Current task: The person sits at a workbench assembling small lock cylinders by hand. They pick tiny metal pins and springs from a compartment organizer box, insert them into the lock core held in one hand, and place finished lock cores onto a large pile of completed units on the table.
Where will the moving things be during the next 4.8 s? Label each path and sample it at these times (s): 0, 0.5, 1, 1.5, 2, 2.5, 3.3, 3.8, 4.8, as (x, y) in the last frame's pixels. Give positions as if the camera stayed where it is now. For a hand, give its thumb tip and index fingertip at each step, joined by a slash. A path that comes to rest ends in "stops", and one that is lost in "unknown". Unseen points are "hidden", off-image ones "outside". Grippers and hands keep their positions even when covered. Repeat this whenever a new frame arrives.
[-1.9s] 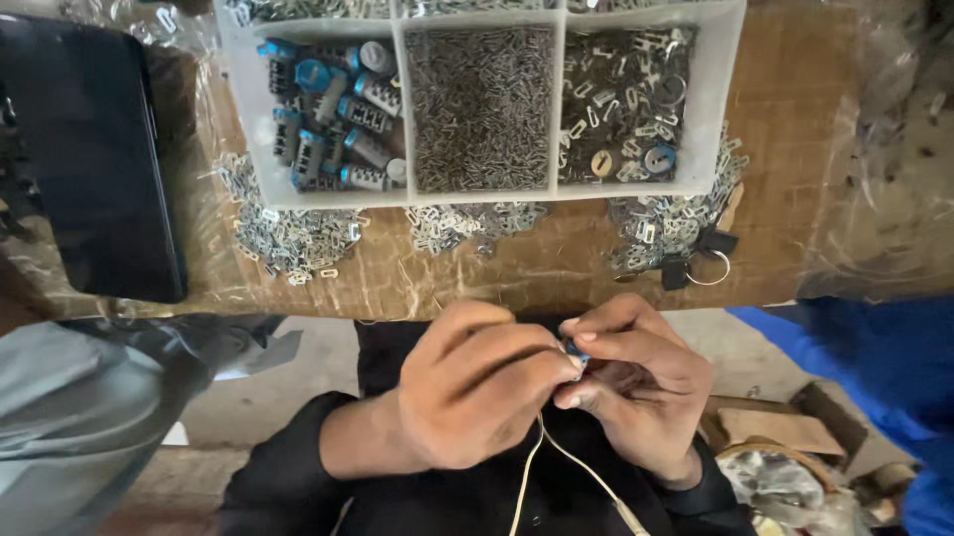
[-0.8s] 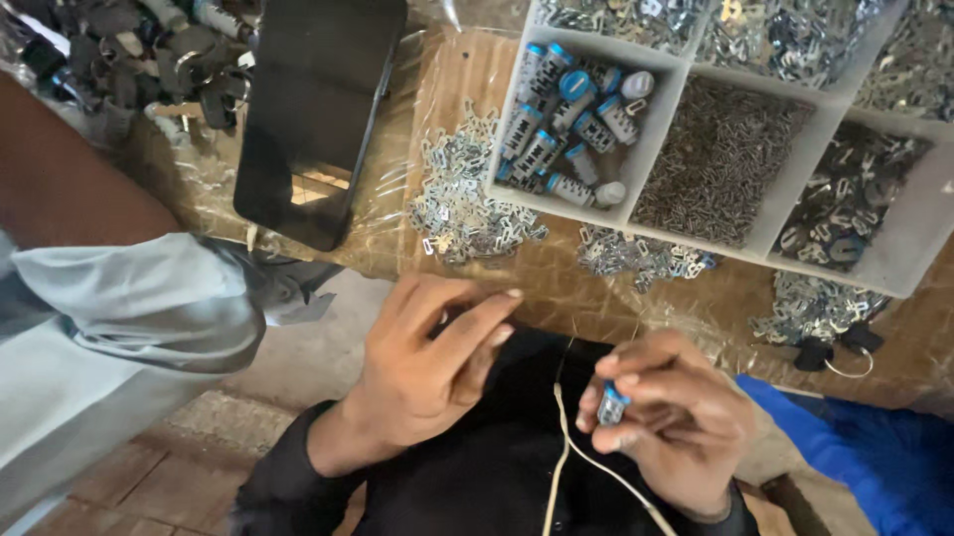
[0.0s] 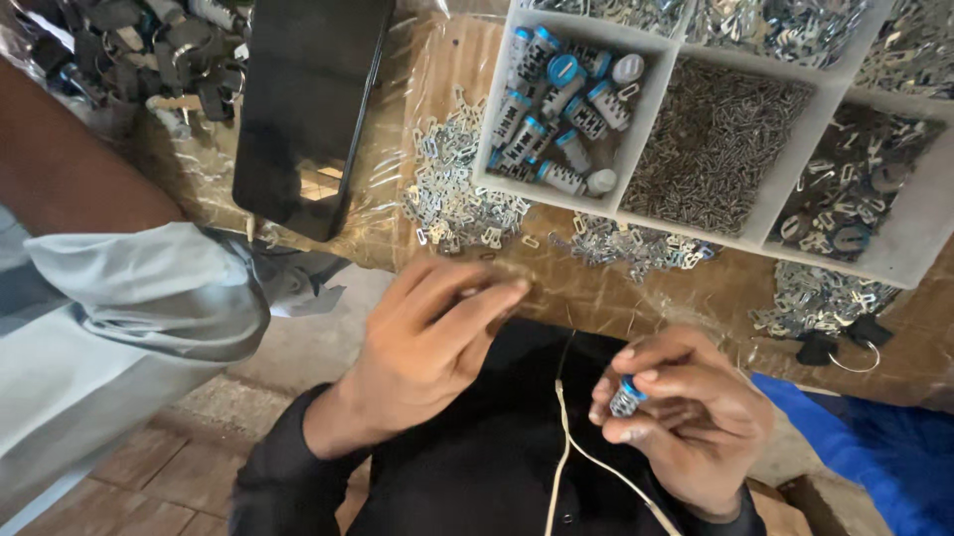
grey lock core with blue cap: (626, 396) (630, 383) (637, 382) (581, 425) (642, 412) (657, 396) (664, 402) (660, 393) (630, 377)
left hand: (499, 313)/(518, 280) (538, 328)/(556, 271) (554, 357)/(580, 356) (590, 421)/(602, 382) (510, 329)/(530, 321) (587, 367)/(625, 363) (587, 342)/(618, 309) (653, 404)/(682, 403) (506, 339)/(532, 308)
right hand: (608, 422)/(641, 379) (615, 406)/(645, 365) (623, 410)/(656, 363) (582, 447)/(586, 411) (636, 433)/(654, 389) (643, 415)/(672, 372) (656, 432)/(682, 382) (647, 423)/(675, 373) (629, 404)/(647, 345)

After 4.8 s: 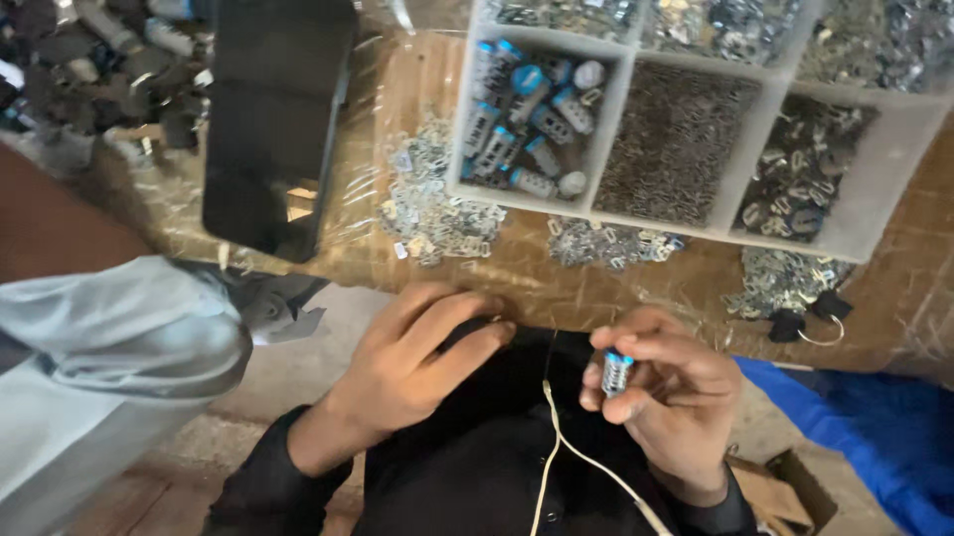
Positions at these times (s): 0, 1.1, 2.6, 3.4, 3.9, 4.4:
grey lock core with blue cap: (614, 372) (862, 417) hidden hidden hidden hidden
grey lock core with blue cap: (572, 183) hidden hidden (813, 162) (763, 151) (844, 168)
left hand: (491, 346)/(514, 313) (734, 349)/(775, 320) (555, 238)/(548, 173) (610, 171)/(626, 152) (650, 172)/(643, 154) (677, 176)/(702, 143)
right hand: (615, 399)/(627, 339) (865, 430)/(876, 410) (717, 246)/(737, 189) (813, 182)/(828, 132) (763, 195)/(792, 148) (764, 218)/(837, 141)

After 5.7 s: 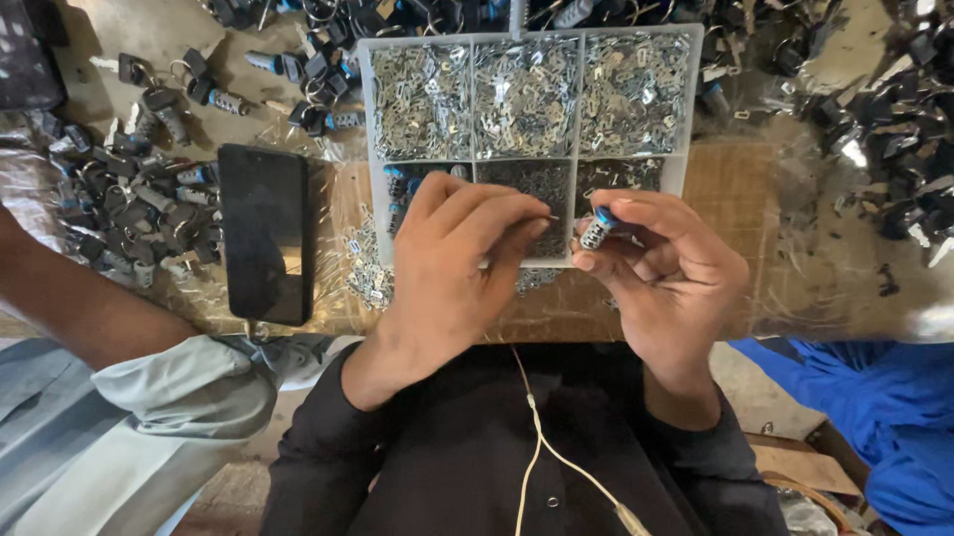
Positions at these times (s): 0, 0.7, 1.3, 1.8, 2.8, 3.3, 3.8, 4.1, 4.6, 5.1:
grey lock core with blue cap: (596, 229) (590, 231) (578, 235) (574, 230) (582, 222) (589, 218) (580, 230) (587, 220) stops
left hand: (532, 224)/(535, 207) (536, 205)/(524, 194) (557, 233)/(542, 205) (550, 232)/(539, 226) (554, 230)/(528, 221) (524, 210)/(530, 194) (547, 240)/(534, 222) (547, 237)/(535, 218) (558, 219)/(533, 192) (555, 213)/(535, 195)
right hand: (582, 253)/(617, 206) (572, 252)/(610, 210) (568, 251)/(594, 232) (565, 248)/(590, 223) (568, 245)/(598, 208) (575, 238)/(606, 198) (569, 254)/(597, 220) (578, 243)/(601, 207) (570, 243)/(601, 208) (569, 242)/(600, 223)

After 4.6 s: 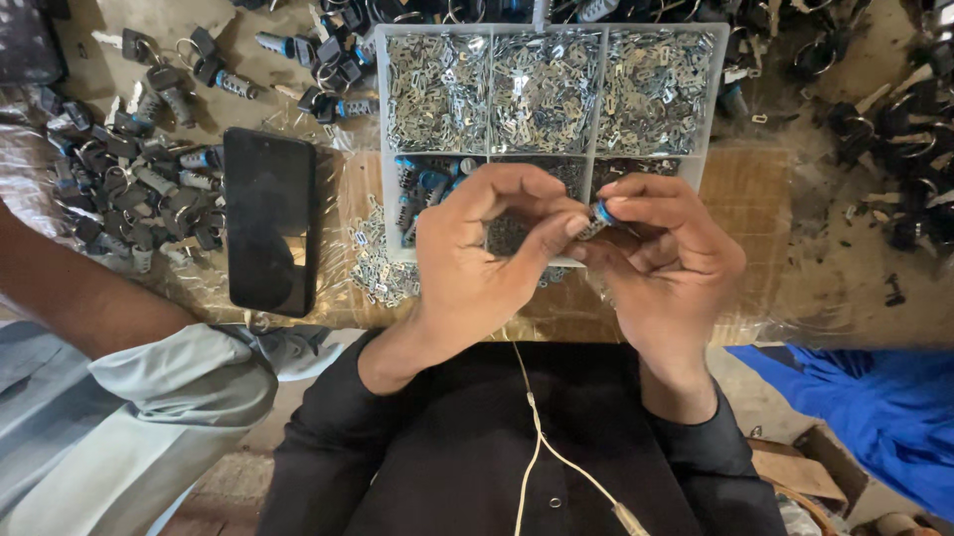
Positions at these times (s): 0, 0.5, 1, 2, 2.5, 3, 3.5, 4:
grey lock core with blue cap: (595, 220) (596, 222) (593, 215) (586, 202) (553, 192) (582, 200) (574, 212) (592, 193)
left hand: (572, 217)/(547, 189) (568, 211)/(551, 192) (564, 214)/(555, 188) (521, 216)/(529, 185) (514, 212)/(520, 195) (521, 202)/(524, 188) (552, 229)/(559, 207) (533, 245)/(523, 222)
right hand: (580, 242)/(615, 208) (580, 241)/(613, 223) (577, 234)/(613, 204) (567, 236)/(605, 185) (550, 223)/(563, 174) (572, 227)/(597, 182) (573, 229)/(587, 198) (580, 224)/(597, 182)

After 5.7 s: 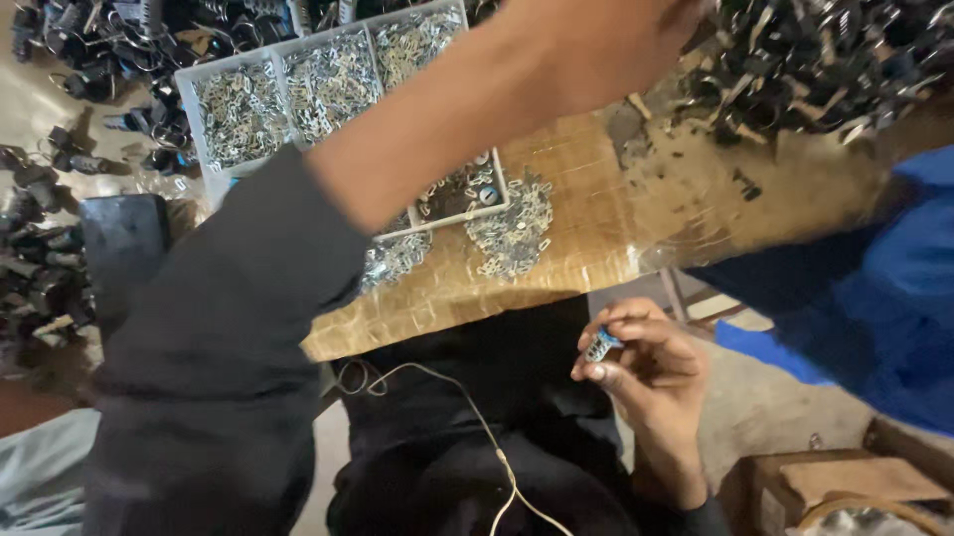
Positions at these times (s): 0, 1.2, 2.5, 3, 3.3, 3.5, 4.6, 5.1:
grey lock core with blue cap: (601, 345) (551, 343) (648, 255) (495, 369) (489, 369) (466, 374) (441, 386) (499, 379)
right hand: (591, 368)/(614, 334) (544, 368)/(560, 330) (635, 285)/(681, 237) (504, 399)/(500, 350) (488, 397)/(490, 348) (471, 399)/(470, 354) (444, 409)/(430, 363) (497, 403)/(498, 357)

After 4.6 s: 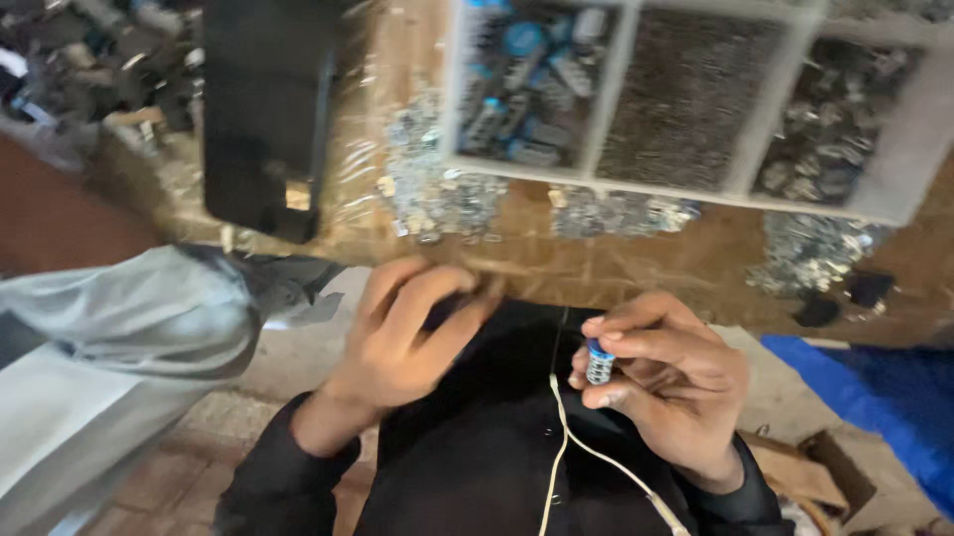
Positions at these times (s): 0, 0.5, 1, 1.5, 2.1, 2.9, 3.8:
grey lock core with blue cap: (599, 362) (667, 378) (625, 383) (705, 404) (656, 375) (699, 394) (606, 381)
left hand: (481, 304)/(493, 274) (569, 332)/(594, 324) (597, 389)/(642, 381) (662, 327)/(694, 290) (665, 391)/(695, 385) (637, 342)/(674, 328) (600, 388)/(601, 352)
right hand: (587, 383)/(601, 335) (652, 400)/(679, 355) (622, 408)/(635, 367) (691, 424)/(721, 381) (645, 404)/(667, 351) (681, 422)/(712, 375) (606, 412)/(615, 377)

